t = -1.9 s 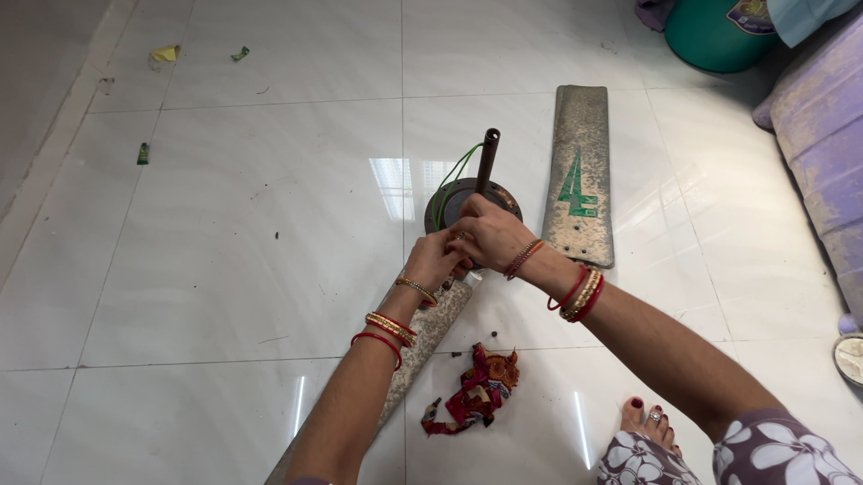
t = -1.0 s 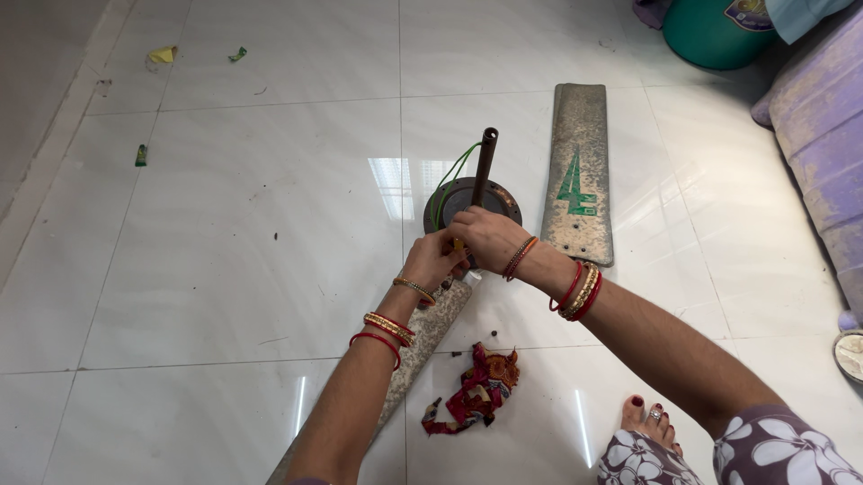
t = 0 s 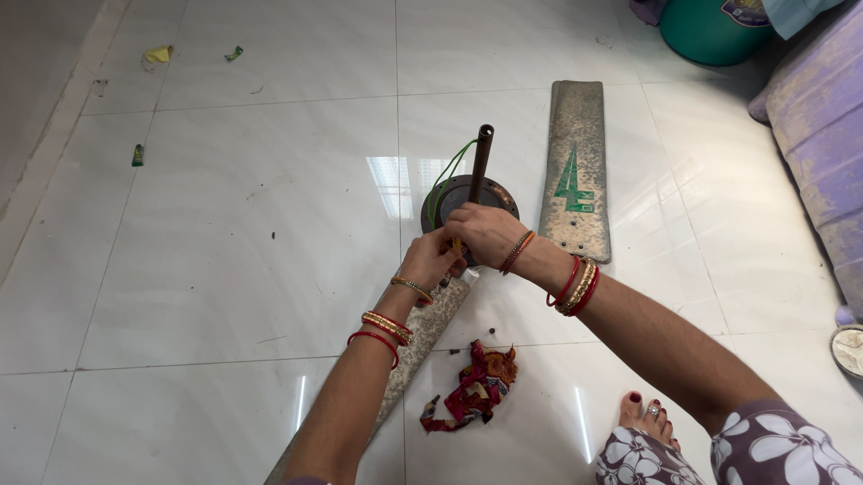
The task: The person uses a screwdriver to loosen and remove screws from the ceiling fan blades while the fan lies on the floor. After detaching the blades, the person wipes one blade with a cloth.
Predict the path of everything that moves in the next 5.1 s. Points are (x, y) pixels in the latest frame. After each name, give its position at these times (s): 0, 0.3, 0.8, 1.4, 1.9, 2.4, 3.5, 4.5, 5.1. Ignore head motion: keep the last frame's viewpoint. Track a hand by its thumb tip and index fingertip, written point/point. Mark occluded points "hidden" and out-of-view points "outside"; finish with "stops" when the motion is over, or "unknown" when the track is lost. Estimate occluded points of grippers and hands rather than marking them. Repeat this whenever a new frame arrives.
yellow-handled screwdriver: (457, 247) (456, 249) (454, 238) (436, 234) (422, 231) (426, 229) (436, 236) (438, 233) (447, 237)
left hand: (459, 249)/(461, 248) (459, 249)/(461, 251) (458, 249)/(462, 249) (458, 250)/(462, 252) (427, 237)/(421, 237) (430, 238)/(424, 237) (441, 245)/(437, 240) (439, 256)/(439, 244) (442, 254)/(442, 244)
right hand: (462, 242)/(445, 238) (457, 247)/(445, 237) (452, 246)/(457, 228) (463, 254)/(443, 245) (461, 247)/(462, 247) (462, 253)/(452, 254) (434, 228)/(431, 214) (439, 229)/(433, 214) (458, 223)/(450, 221)

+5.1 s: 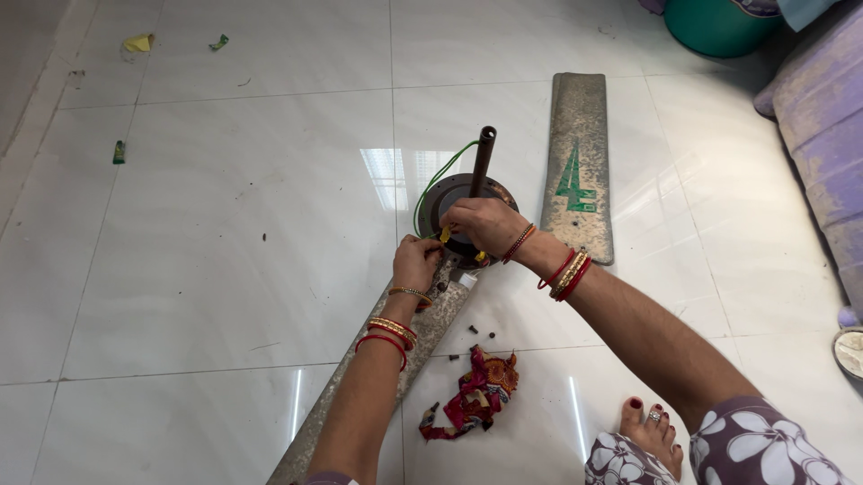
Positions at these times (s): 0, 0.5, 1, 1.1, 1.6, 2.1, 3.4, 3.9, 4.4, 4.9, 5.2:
right hand: (454, 224)/(446, 222) (430, 237)/(427, 222) (433, 237)/(435, 224) (434, 236)/(437, 225) (440, 244)/(429, 238) (426, 241)/(408, 231) (433, 233)/(446, 221) (429, 234)/(431, 220) (433, 241)/(427, 230) (431, 239)/(421, 227) (432, 239)/(414, 222)

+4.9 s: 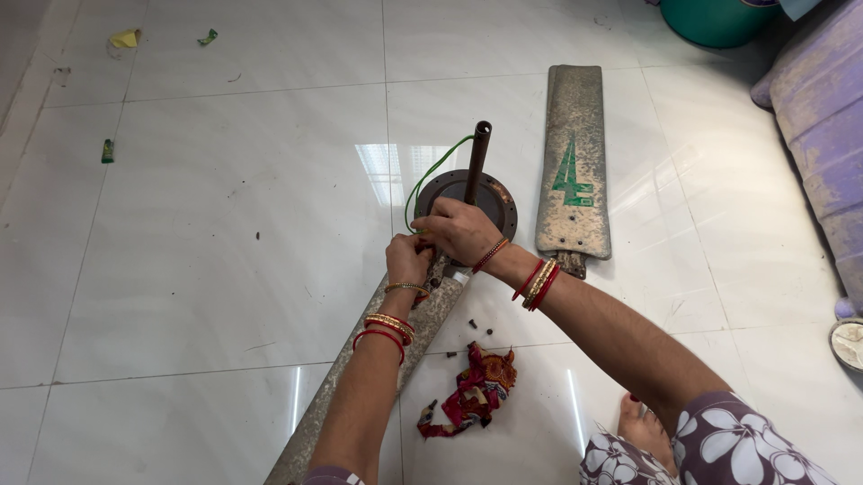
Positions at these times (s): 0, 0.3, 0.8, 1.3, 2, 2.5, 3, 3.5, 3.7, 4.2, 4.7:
yellow-handled screwdriver: (424, 234) (423, 234) (424, 234) (422, 232) (424, 240) (424, 239) (429, 237) (433, 235) (435, 234) (444, 225) hidden
right hand: (426, 236)/(416, 223) (426, 235)/(408, 218) (425, 239)/(408, 217) (420, 237)/(409, 222) (417, 231)/(420, 225) (413, 247)/(409, 233) (415, 236)/(410, 219) (429, 236)/(432, 224) (438, 236)/(424, 219) (437, 219)/(445, 193) (462, 211)/(463, 185)

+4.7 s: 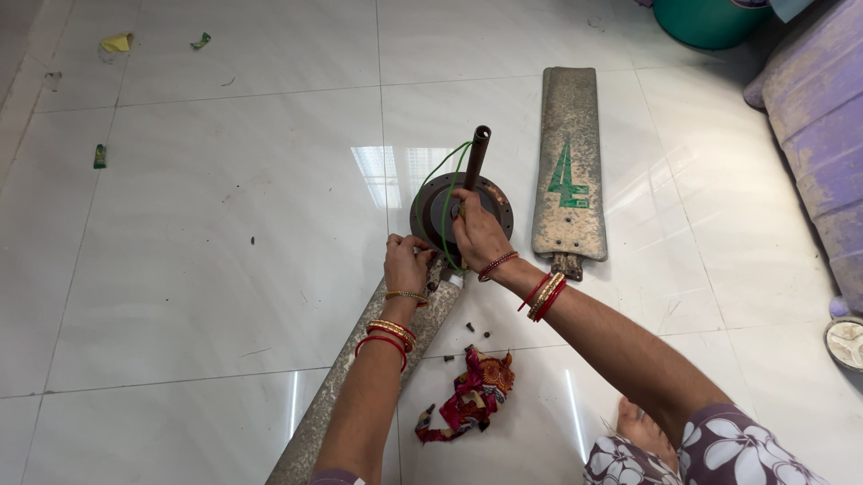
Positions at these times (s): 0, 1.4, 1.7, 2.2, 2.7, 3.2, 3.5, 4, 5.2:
yellow-handled screwdriver: hidden (478, 288) (479, 295) (479, 294) (473, 294) (474, 294) (475, 293) (473, 292) (486, 313)
dusty fan blade with green logo: (379, 365) (379, 365) (379, 365) (379, 365) (379, 365) (379, 365) (379, 365) (379, 365) (348, 386)
left hand: (427, 252)/(423, 248) (432, 251)/(426, 245) (427, 247)/(420, 250) (411, 252)/(430, 240) (427, 250)/(427, 244) (429, 247)/(421, 247) (429, 231)/(419, 237) (430, 240)/(422, 234) (455, 309)/(436, 267)
right hand: (457, 216)/(458, 190) (456, 243)/(454, 227) (457, 243)/(456, 227) (452, 244)/(452, 235) (451, 247)/(451, 237) (452, 245)/(453, 236) (455, 246)/(456, 236) (455, 239)/(455, 229) (499, 290)/(513, 279)

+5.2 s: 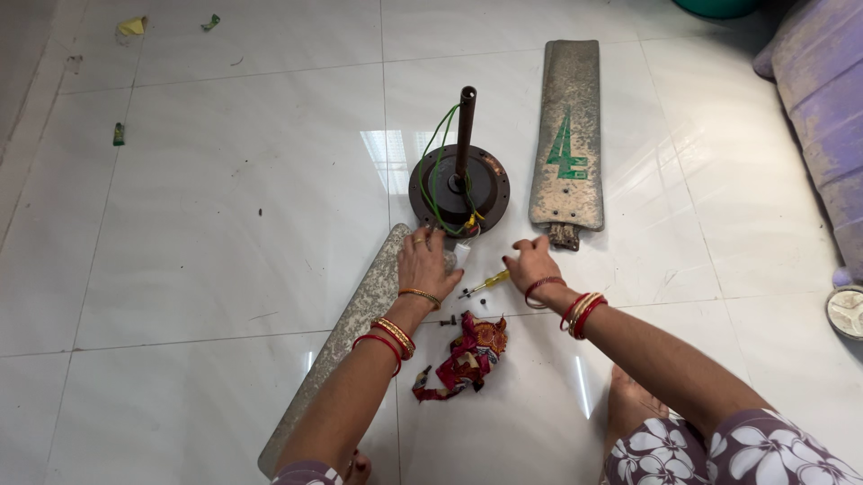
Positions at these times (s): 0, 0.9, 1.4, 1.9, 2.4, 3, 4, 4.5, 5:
dusty fan blade with green logo: (353, 344) (328, 388) (357, 308) (305, 262) (298, 236) (224, 245) (257, 249) (275, 268) (286, 280)
red patterned cloth: (467, 356) (467, 349) (460, 275) (422, 235) (392, 222) (342, 219) (295, 233) (298, 247) (264, 258)
left hand: (458, 277)/(439, 238) (423, 327)/(382, 262) (407, 258)/(321, 170) (374, 269)/(269, 167) (239, 221)/(159, 121) (188, 183)/(158, 104) (158, 168)/(145, 120) (170, 211)/(163, 171) (179, 230)/(174, 194)
right hand: (503, 259)/(517, 249) (482, 328)/(474, 311) (485, 241)/(465, 239) (452, 193)/(437, 198) (393, 224)/(391, 202) (360, 210)/(385, 170) (319, 228)/(329, 183) (316, 235)/(333, 191) (289, 251)/(286, 201)

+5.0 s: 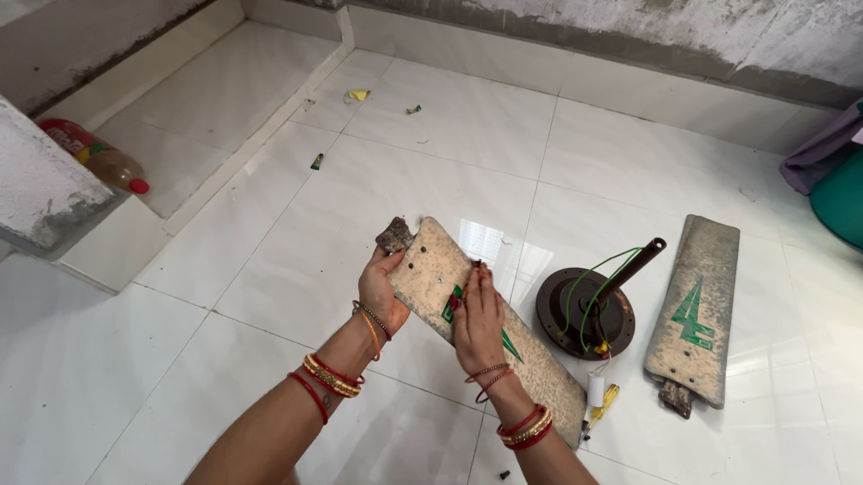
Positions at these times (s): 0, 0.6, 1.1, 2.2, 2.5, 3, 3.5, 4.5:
dusty fan blade with green logo: (479, 323) (490, 331) (491, 331) (491, 332) (492, 334) (486, 330) (490, 332) (498, 331)
red patterned cloth: (465, 299) (436, 306) (410, 262) (476, 296) (468, 289) (456, 277) (443, 308) (466, 271)
left hand: (399, 252)/(406, 226) (383, 248)/(412, 242) (377, 246)/(411, 248) (378, 250)/(413, 249) (377, 246)/(416, 245) (372, 248)/(408, 246) (371, 249)/(411, 246) (384, 241)/(423, 235)
right hand: (460, 301)/(475, 263) (435, 330)/(424, 292) (403, 307)/(394, 269) (476, 305)/(463, 280) (415, 289)/(407, 253) (444, 281)/(461, 247) (446, 329)/(434, 285) (457, 273)/(471, 238)

